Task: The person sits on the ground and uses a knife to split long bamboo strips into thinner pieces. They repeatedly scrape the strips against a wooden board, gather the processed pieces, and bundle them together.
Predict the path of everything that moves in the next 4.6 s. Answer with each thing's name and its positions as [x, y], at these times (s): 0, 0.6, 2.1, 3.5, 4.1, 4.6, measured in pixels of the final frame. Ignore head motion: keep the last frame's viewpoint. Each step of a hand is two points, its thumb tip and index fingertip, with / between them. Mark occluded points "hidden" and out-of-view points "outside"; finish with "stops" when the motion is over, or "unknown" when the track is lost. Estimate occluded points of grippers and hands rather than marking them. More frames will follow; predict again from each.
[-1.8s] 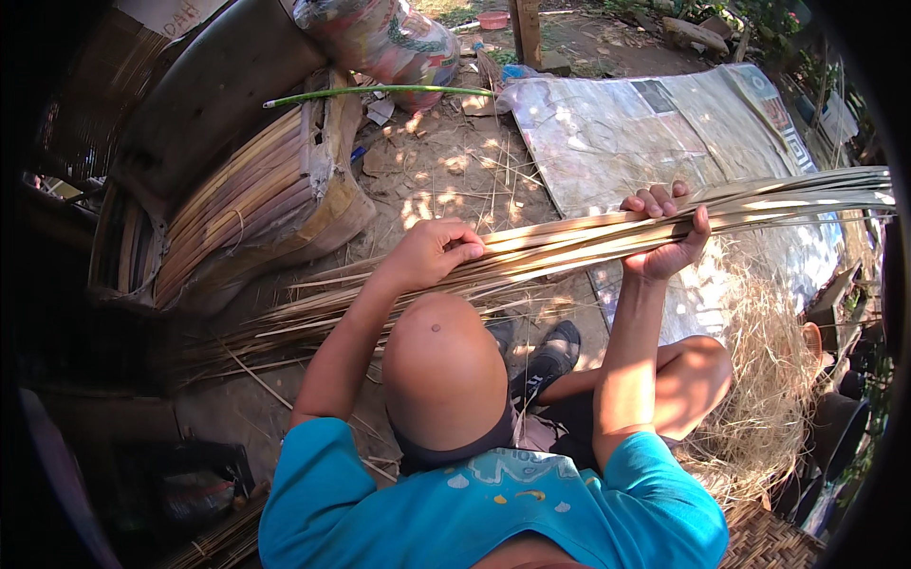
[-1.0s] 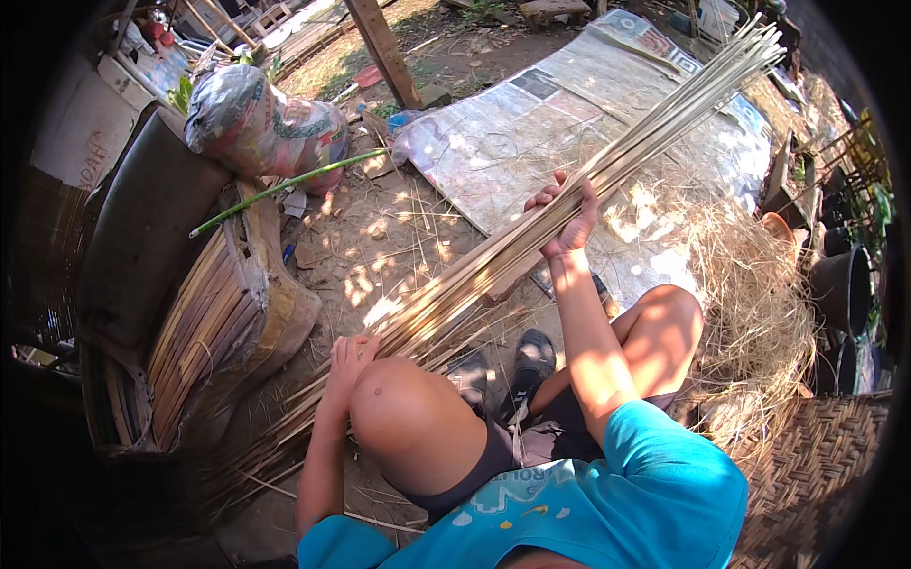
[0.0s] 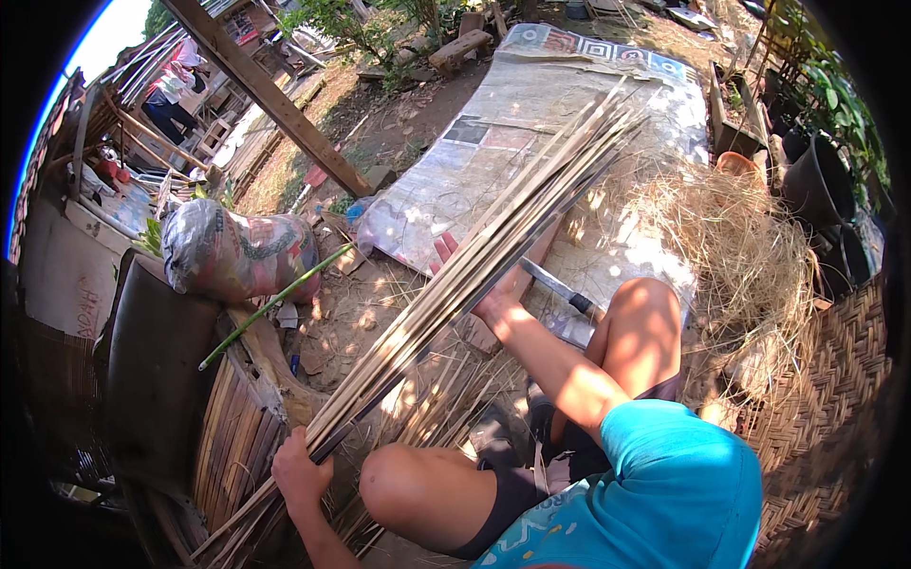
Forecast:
bundle of long bamboo strips: [444, 302] [410, 255] [328, 239] [477, 321] [470, 379] [476, 385]
left hand: [327, 451]/[303, 430] [308, 457]/[283, 440] [307, 406]/[255, 387] [471, 451]/[430, 412] [442, 435]/[418, 424] [450, 431]/[438, 425]
right hand: [511, 241]/[464, 233] [505, 238]/[453, 236] [303, 236]/[289, 227] [502, 222]/[512, 230] [500, 324]/[519, 330] [477, 373]/[469, 366]

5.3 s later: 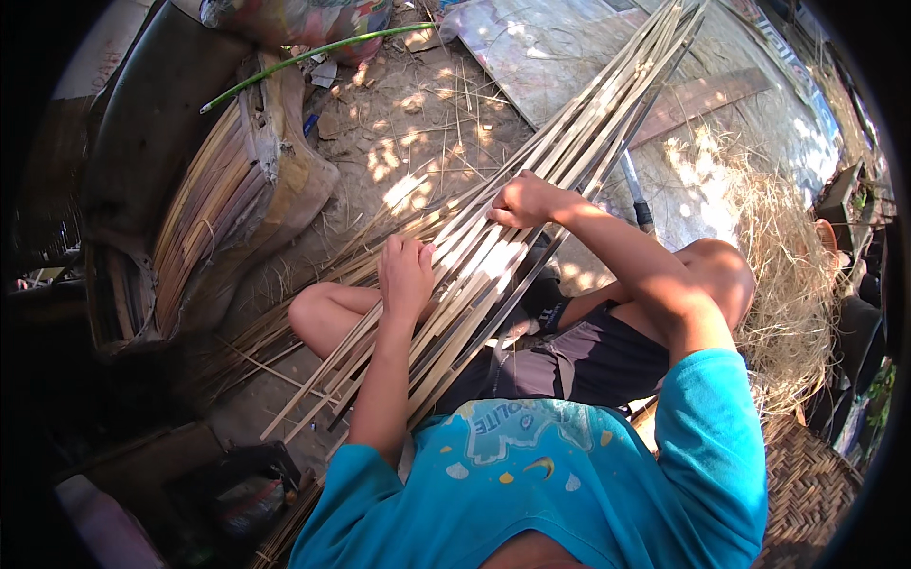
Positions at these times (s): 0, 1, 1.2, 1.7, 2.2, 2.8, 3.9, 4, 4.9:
bundle of long bamboo strips: [491, 235] [493, 240] [498, 237] [500, 243] [508, 231] [507, 233] [524, 231] [518, 230] [551, 224]
left hand: [429, 246]/[422, 248] [478, 294]/[467, 284] [485, 306]/[474, 299] [475, 304]/[469, 292] [483, 294]/[473, 282] [463, 267]/[456, 258] [475, 294]/[468, 278] [458, 281]/[455, 267] [491, 338]/[507, 325]
right hand: [492, 218]/[504, 218] [513, 273]/[510, 250] [515, 273]/[509, 254] [506, 259]/[504, 254] [501, 266]/[496, 253] [584, 175]/[592, 180] [565, 178]/[562, 186] [564, 177]/[561, 182] [577, 150]/[568, 155]

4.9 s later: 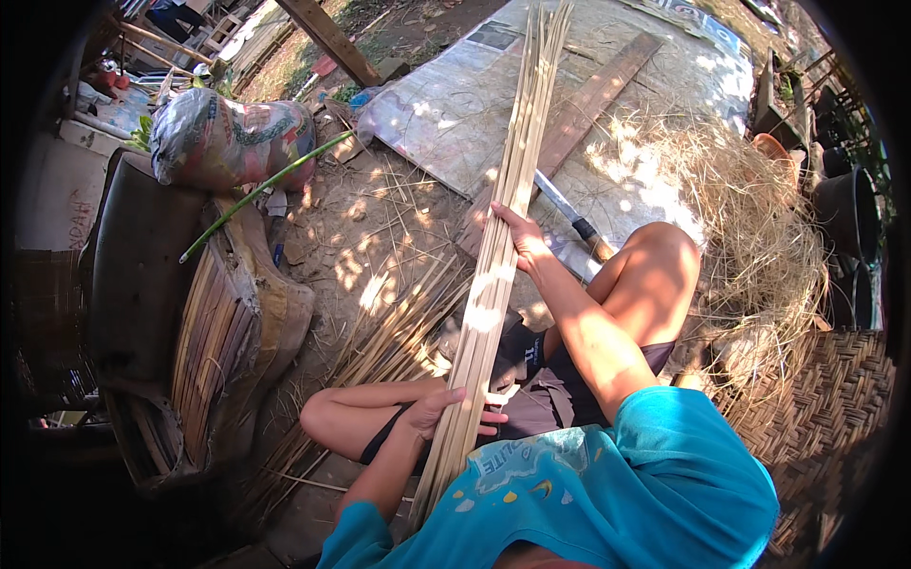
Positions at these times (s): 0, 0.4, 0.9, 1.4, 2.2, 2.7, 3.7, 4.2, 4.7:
bundle of long bamboo strips: [494, 277] [499, 254] [476, 250] [445, 314] [438, 343] [434, 385] [469, 368] [496, 307] [506, 272]
left hand: [472, 393]/[489, 377] [442, 412]/[470, 412] [389, 402]/[436, 406] [405, 414]/[416, 418] [294, 491]/[311, 471] [294, 524]/[311, 487] [336, 534]/[338, 507] [300, 472]/[296, 448] [490, 349]/[466, 323]
right hand: [496, 202]/[493, 209] [497, 185]/[496, 192] [490, 172]/[494, 177] [405, 298]/[390, 247] [450, 386]/[394, 367] [428, 450]/[390, 446] [423, 488]/[410, 485] [420, 508]/[398, 502] [459, 318]/[472, 361]

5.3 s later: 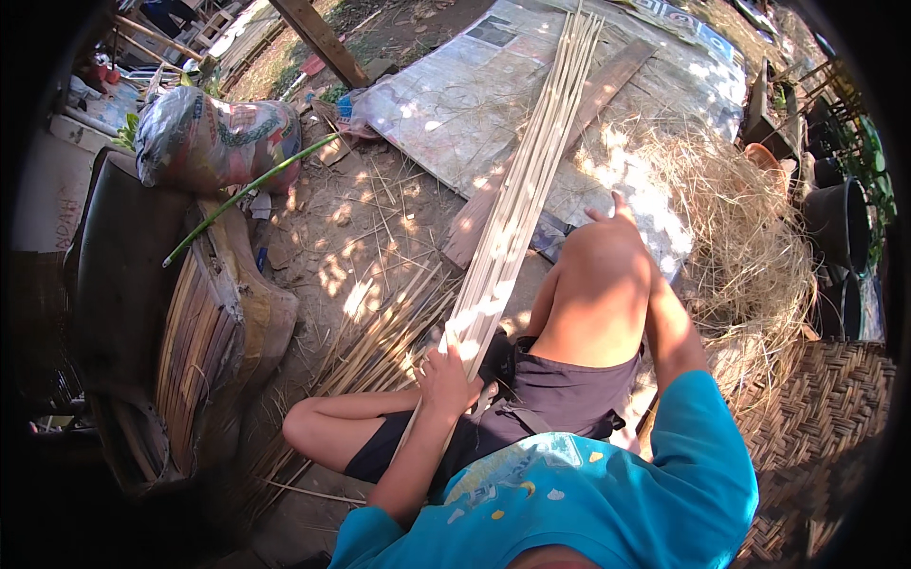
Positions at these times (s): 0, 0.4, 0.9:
left hand: [474, 382]/[446, 338] [446, 380]/[423, 345] [470, 366]/[439, 352]
right hand: [592, 210]/[615, 195] [587, 295]/[599, 287] [622, 191]/[629, 184]

